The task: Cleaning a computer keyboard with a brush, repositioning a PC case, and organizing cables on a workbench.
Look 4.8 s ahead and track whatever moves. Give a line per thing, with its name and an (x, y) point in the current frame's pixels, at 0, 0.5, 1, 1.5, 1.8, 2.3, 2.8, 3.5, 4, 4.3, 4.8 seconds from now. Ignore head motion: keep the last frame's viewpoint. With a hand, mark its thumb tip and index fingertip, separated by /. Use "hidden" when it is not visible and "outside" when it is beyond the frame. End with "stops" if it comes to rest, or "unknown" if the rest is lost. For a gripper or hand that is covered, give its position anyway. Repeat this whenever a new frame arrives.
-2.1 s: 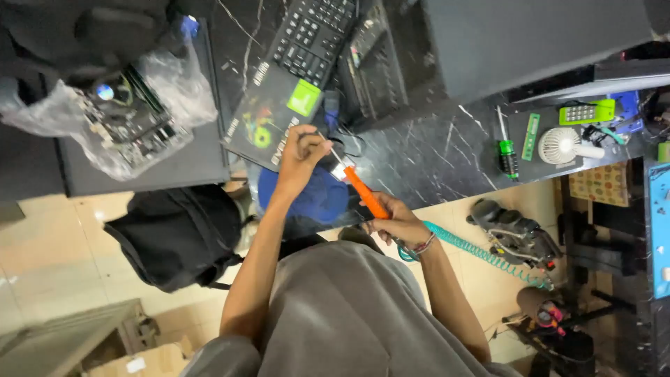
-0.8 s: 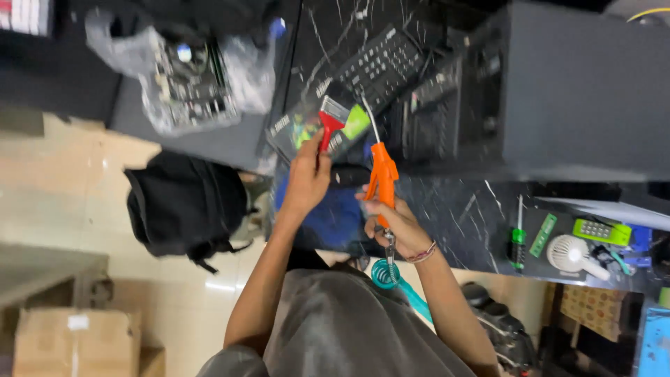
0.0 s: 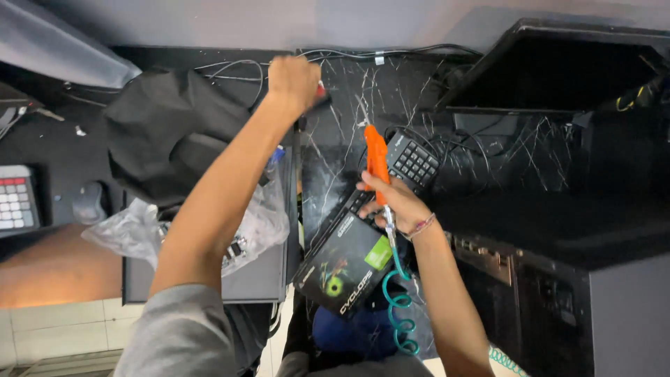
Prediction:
red-handled paintbrush: (318, 94) (356, 86) (384, 81) (420, 65) (431, 96) (420, 62) (335, 162) (354, 125) (307, 204) (306, 194) (311, 191)
orange air blow gun with coiled hose: (377, 162) (385, 140) (398, 134) (415, 155) (408, 156) (423, 144) (409, 158) (404, 158) (364, 253) (361, 259) (364, 208)
left hand: (311, 89)/(308, 84) (350, 99)/(344, 77) (364, 80)/(367, 78) (397, 76)/(402, 75) (416, 90)/(417, 88) (410, 75)/(413, 78) (329, 154)/(323, 146) (360, 110)/(355, 95) (295, 193)/(288, 196) (316, 198)/(290, 181) (312, 97)/(308, 102)
right hand: (362, 172)/(362, 175) (372, 148)/(368, 157) (382, 141)/(379, 151) (396, 159)/(391, 174) (391, 161)/(387, 171) (406, 141)/(401, 159) (392, 161)/(388, 177) (387, 166)/(383, 173) (349, 267)/(351, 270) (343, 277)/(346, 279) (344, 222)/(350, 224)

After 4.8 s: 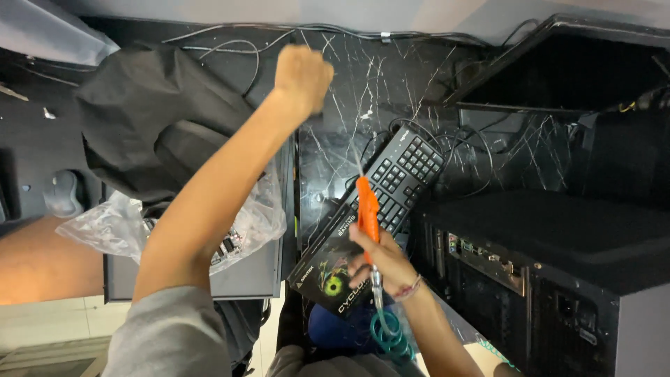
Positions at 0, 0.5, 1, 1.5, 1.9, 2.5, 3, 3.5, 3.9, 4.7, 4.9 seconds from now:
red-handled paintbrush: (310, 189) (316, 186) (348, 131) (380, 76) (404, 73) (432, 52) (402, 94) (371, 137) (435, 93) (439, 99) (438, 69)
orange air blow gun with coiled hose: (367, 212) (372, 213) (375, 180) (408, 173) (418, 174) (424, 164) (417, 192) (418, 195) (439, 193) (435, 180) (438, 174)
left hand: (314, 87)/(309, 92) (312, 175)/(307, 171) (301, 28)/(311, 46) (370, 89)/(370, 95) (402, 90)/(401, 97) (411, 65)/(422, 58) (331, 152)/(331, 141) (369, 126)/(366, 124) (420, 79)/(431, 84) (434, 95)/(427, 96) (430, 69)/(425, 69)
right hand: (348, 227)/(351, 226) (355, 224)/(356, 229) (358, 193)/(351, 198) (393, 179)/(385, 188) (402, 180)/(392, 193) (408, 165)/(402, 177) (400, 196)/(395, 205) (404, 197)/(393, 214) (429, 193)/(414, 201) (423, 179)/(408, 191) (428, 174)/(410, 180)

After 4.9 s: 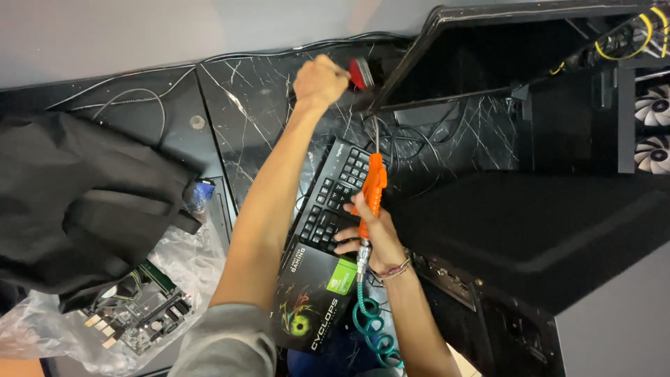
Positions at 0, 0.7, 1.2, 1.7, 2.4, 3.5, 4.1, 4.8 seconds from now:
red-handled paintbrush: (356, 74) (257, 119) (260, 214) (289, 253) outside (567, 340) (532, 307) (539, 313)
orange air blow gun with coiled hose: (373, 188) (329, 216) (331, 275) (389, 359) outside (589, 340) (531, 290) (541, 299)
left hand: (347, 76)/(343, 77) (234, 119)/(232, 117) (244, 233)/(237, 226) (282, 294)/(281, 277) outside (575, 356)/(568, 351) (540, 317)/(535, 313) (545, 325)/(541, 321)
right hand: (359, 195)/(349, 199) (309, 239)/(313, 236) (313, 305)/(319, 305) outside outside (587, 342)/(594, 337) (529, 290)/(537, 286) (552, 311)/(547, 308)

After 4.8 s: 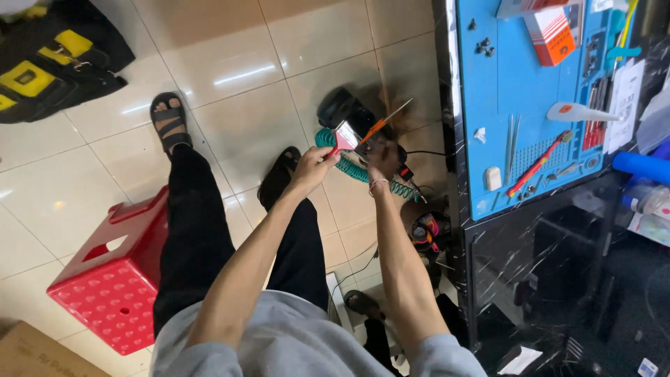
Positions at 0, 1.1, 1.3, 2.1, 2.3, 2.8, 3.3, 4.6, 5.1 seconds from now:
red-handled paintbrush: (342, 141) outside outside outside stops
orange air blow gun with coiled hose: (375, 129) (347, 129) (347, 129) (347, 129) (347, 129) hidden hidden hidden hidden
left hand: (338, 157)/(338, 153) outside outside unknown
right hand: (380, 143)/(382, 142) outside outside unknown

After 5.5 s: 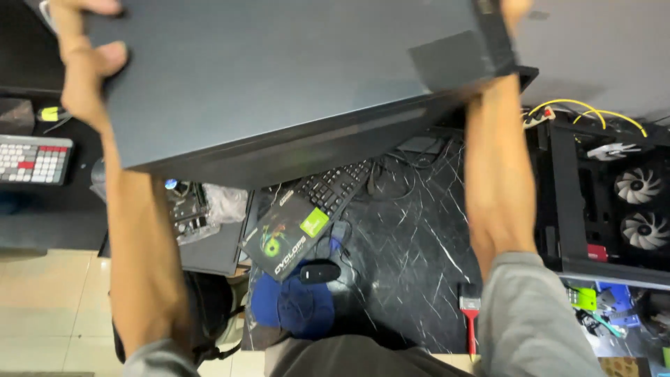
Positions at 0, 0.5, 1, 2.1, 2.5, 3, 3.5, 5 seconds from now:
dark grey closed PC case: (298, 84) (248, 55) (276, 48) (290, 35) (299, 36) (306, 40) (308, 35) (304, 28)
left hand: (118, 57)/(109, 17) (129, 52)/(118, 35) (177, 58)/(165, 38) (193, 9)/outside (206, 4)/outside (213, 5)/outside (224, 15)/outside outside

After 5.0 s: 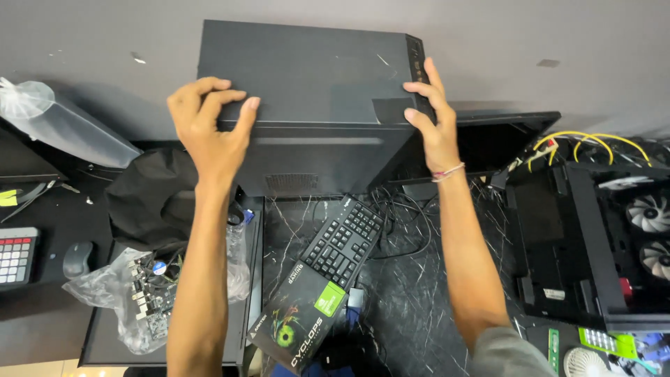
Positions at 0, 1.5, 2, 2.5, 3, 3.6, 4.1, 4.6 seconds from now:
dark grey closed PC case: (312, 110) (345, 133) (326, 132) (332, 139) (327, 146) (335, 144) stops
black LG monitor: (476, 145) (489, 163) (490, 182) (491, 188) stops
left hand: (252, 94)/(242, 97) (448, 139)/(424, 112) (441, 129)/(434, 107) (345, 142)/(315, 118) (257, 151)/(216, 138) (268, 154)/(226, 137) (271, 151)/(228, 130) (269, 147)/(208, 131)
right hand: (407, 112)/(404, 89) (495, 133)/(493, 143) (492, 151)/(488, 156) (469, 99)/(443, 72) (426, 113)/(435, 81) (438, 115)/(447, 86) (442, 118)/(450, 90) (411, 141)/(412, 125)

